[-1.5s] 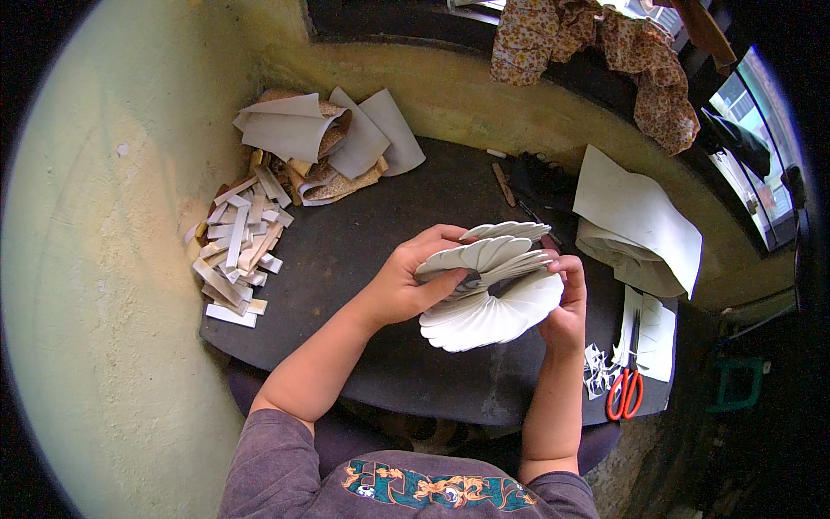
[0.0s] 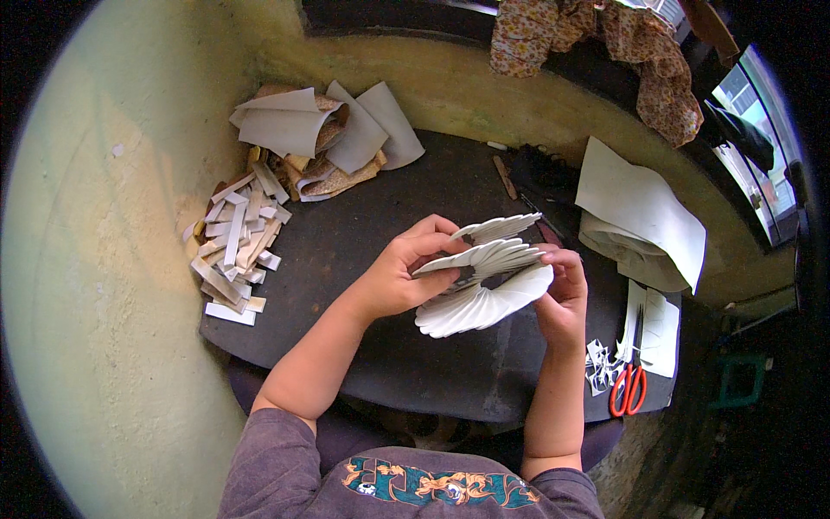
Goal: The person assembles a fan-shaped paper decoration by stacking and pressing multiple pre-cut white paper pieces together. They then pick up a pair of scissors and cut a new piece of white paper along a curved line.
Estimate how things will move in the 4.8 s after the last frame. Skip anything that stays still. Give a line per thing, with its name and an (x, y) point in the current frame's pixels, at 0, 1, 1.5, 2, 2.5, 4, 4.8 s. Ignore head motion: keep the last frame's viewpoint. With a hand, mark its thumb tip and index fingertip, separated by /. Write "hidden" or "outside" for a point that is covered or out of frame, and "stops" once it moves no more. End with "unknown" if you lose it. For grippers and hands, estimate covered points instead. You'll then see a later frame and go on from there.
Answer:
large fan of white paper petals: (482, 308) (469, 298) (463, 303) (464, 304) (461, 301) (462, 288) (455, 260)
fan of white paper petals: (475, 258) (466, 256) (460, 263) (461, 268) (460, 258) (456, 249) (447, 218)
fan of white paper petals: (497, 227) (483, 231) (478, 239) (478, 247) (471, 232) (468, 222) (467, 194)
left hand: (456, 277)/(468, 255) (459, 275)/(462, 251) (456, 277)/(460, 252) (457, 279)/(460, 256) (451, 267)/(456, 244) (449, 259)/(455, 237) (445, 251)/(441, 224)
right hand: (525, 292)/(543, 259) (509, 294)/(526, 262) (506, 299)/(521, 270) (504, 300)/(520, 275) (500, 301)/(516, 275) (500, 277)/(514, 242) (501, 268)/(510, 258)

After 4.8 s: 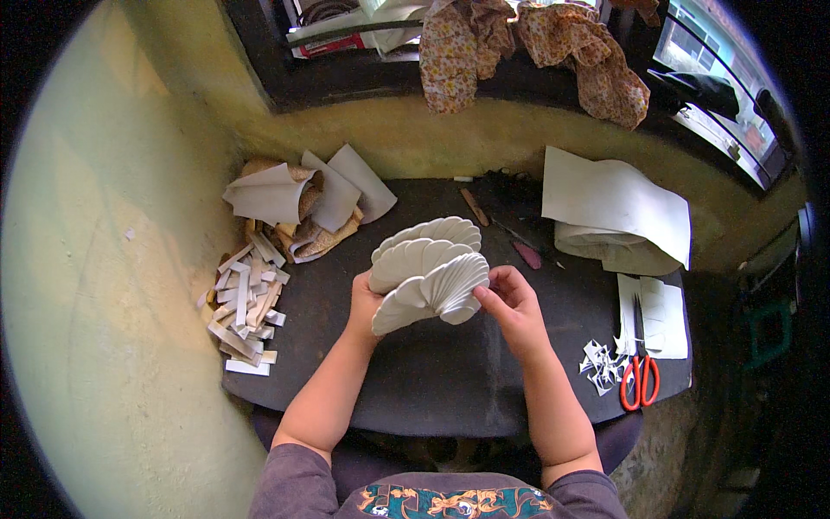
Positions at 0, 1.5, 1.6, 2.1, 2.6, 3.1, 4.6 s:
left hand: (420, 287)/(414, 263) (429, 296)/(407, 247) (429, 295)/(409, 248) (429, 295)/(411, 249) (424, 295)/(414, 254) (418, 291)/(416, 263) (430, 299)/(424, 263)

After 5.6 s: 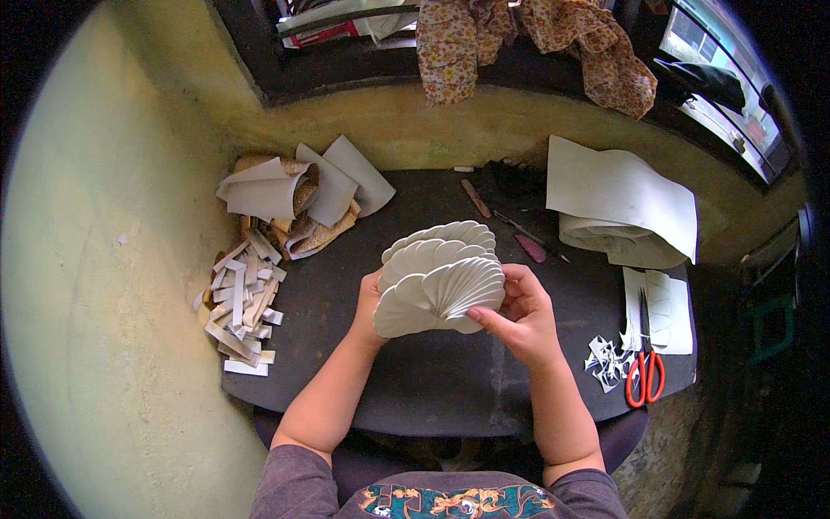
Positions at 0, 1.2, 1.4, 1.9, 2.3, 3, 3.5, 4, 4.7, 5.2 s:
large fan of white paper petals: (438, 297) (451, 308) (455, 311) (460, 309) (463, 312) (466, 320) (473, 314) (488, 280) (513, 280) (513, 280)
fan of white paper petals: (428, 253) (439, 266) (442, 274) (443, 275) (445, 280) (443, 283) (435, 268) (389, 234) (416, 238) (443, 261)
fan of white paper petals: (444, 234) (434, 241) (439, 246) (442, 248) (441, 255) (441, 260) (427, 245) (375, 190) (401, 201) (441, 224)
left hand: (428, 289)/(426, 262) (436, 286)/(427, 263) (439, 290)/(433, 267) (442, 291)/(436, 271) (442, 295)/(438, 276) (436, 296)/(432, 280) (430, 288)/(422, 270) (384, 258)/(374, 240) (408, 261)/(401, 244) (436, 290)/(429, 264)
right hand: (471, 316)/(486, 274) (460, 321)/(469, 301) (466, 316)/(475, 301) (466, 313)/(478, 302) (460, 316)/(480, 302) (464, 317)/(483, 300) (503, 304)/(494, 279) (492, 281)/(509, 252) (542, 273)/(538, 261) (453, 316)/(472, 283)

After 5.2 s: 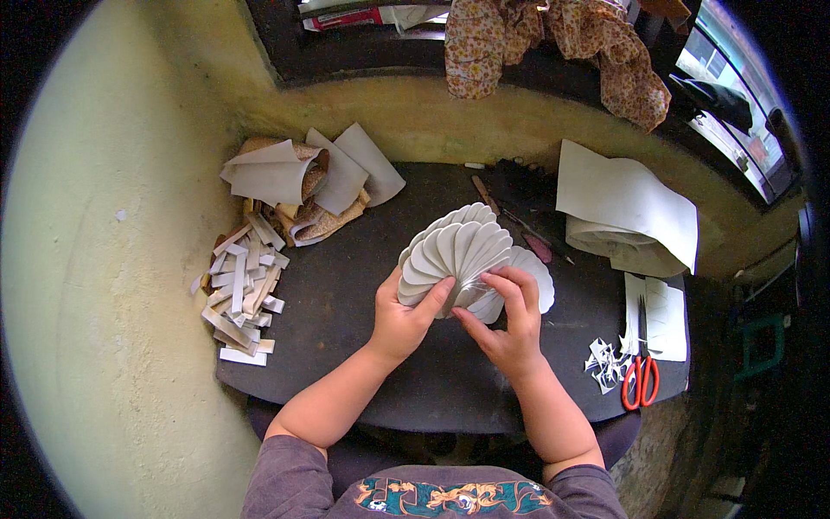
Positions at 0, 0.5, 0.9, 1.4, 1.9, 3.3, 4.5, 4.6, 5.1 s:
fan of white paper petals: (456, 256) (456, 258) (450, 251) (446, 249) (440, 240) (443, 238) (457, 254) stops
fan of white paper petals: (456, 218) (453, 221) (442, 217) (440, 215) (429, 206) (433, 202) (451, 204) stops
left hand: (448, 284)/(442, 258) (454, 285)/(444, 255) (447, 282)/(436, 262) (447, 282)/(437, 262) (439, 270)/(430, 249) (445, 270)/(438, 245) (451, 282)/(446, 255) (450, 281)/(447, 256) (457, 288)/(445, 249)
right hand: (463, 311)/(485, 279) (458, 309)/(481, 280) (457, 298)/(473, 276) (464, 295)/(472, 282) (535, 284)/(546, 269) (487, 298)/(499, 271) (479, 298)/(493, 267) (479, 299)/(493, 268) (470, 301)/(494, 267)

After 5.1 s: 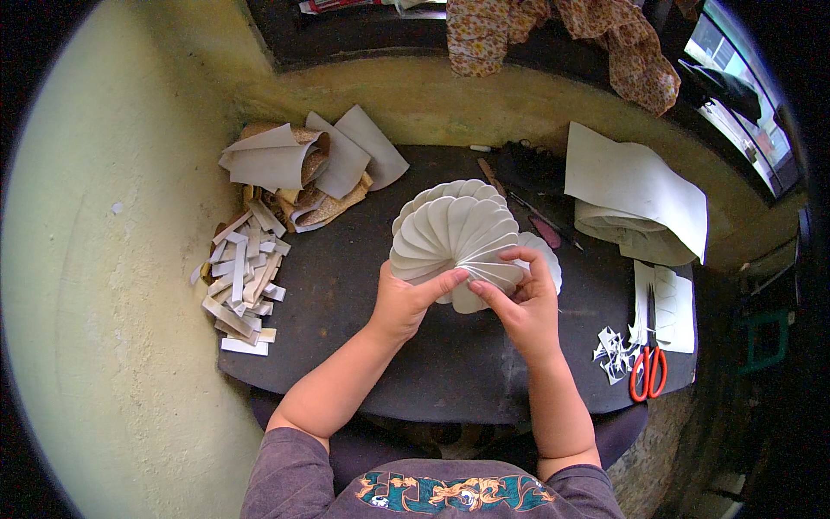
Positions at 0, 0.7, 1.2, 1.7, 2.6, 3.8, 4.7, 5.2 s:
fan of white paper petals: (458, 241) (459, 243) (461, 245) (467, 249) (474, 247) (474, 255) (475, 255) (473, 247)
fan of white paper petals: (451, 191) (454, 193) (461, 195) (469, 201) (474, 200) (479, 209) (479, 211) (465, 203)
left hand: (461, 273)/(449, 233) (462, 272)/(448, 231) (463, 274)/(452, 235) (467, 280)/(458, 244) (469, 284)/(465, 251) (471, 284)/(465, 250) (473, 286)/(469, 257) (451, 268)/(451, 239)
right hand: (476, 287)/(500, 252) (484, 274)/(504, 247) (485, 279)/(486, 257) (477, 292)/(479, 270) (482, 287)/(484, 263) (482, 285)/(481, 267) (484, 281)/(484, 264) (500, 265)/(502, 248)

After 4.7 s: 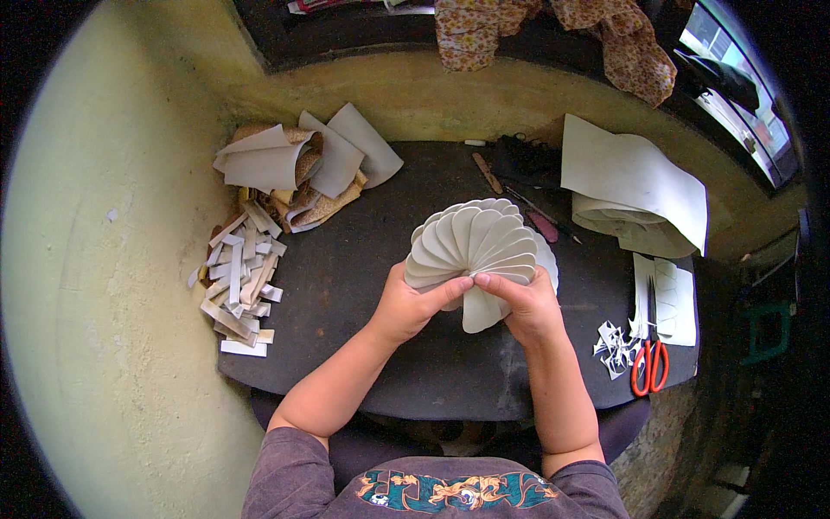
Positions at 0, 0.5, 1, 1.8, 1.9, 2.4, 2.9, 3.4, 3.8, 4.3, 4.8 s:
fan of white paper petals: (472, 250) (469, 242) (452, 269) (455, 318) stops
fan of white paper petals: (473, 206) (459, 199) (473, 239) (463, 261) (463, 261) (461, 240) (445, 233) (429, 213) (413, 207) (401, 205) (400, 210)
left hand: (469, 283)/(465, 253) (447, 265)/(446, 235) (434, 277)/(449, 255) (440, 295)/(467, 275) (439, 292)/(463, 274) (383, 225)/(403, 213) (422, 237)/(429, 223) (422, 229)/(420, 215) (412, 222)/(414, 212) (405, 219)/(400, 206) (404, 223)/(398, 209)
right hand: (480, 277)/(481, 260) (496, 261)/(499, 243) (516, 255)/(520, 231) (504, 258)/(507, 239) (504, 258)/(507, 241) (514, 257)/(518, 239) (502, 251)/(492, 232) (448, 242)/(443, 221) (427, 223)/(427, 211) (417, 214)/(415, 209) (416, 219)/(411, 213)

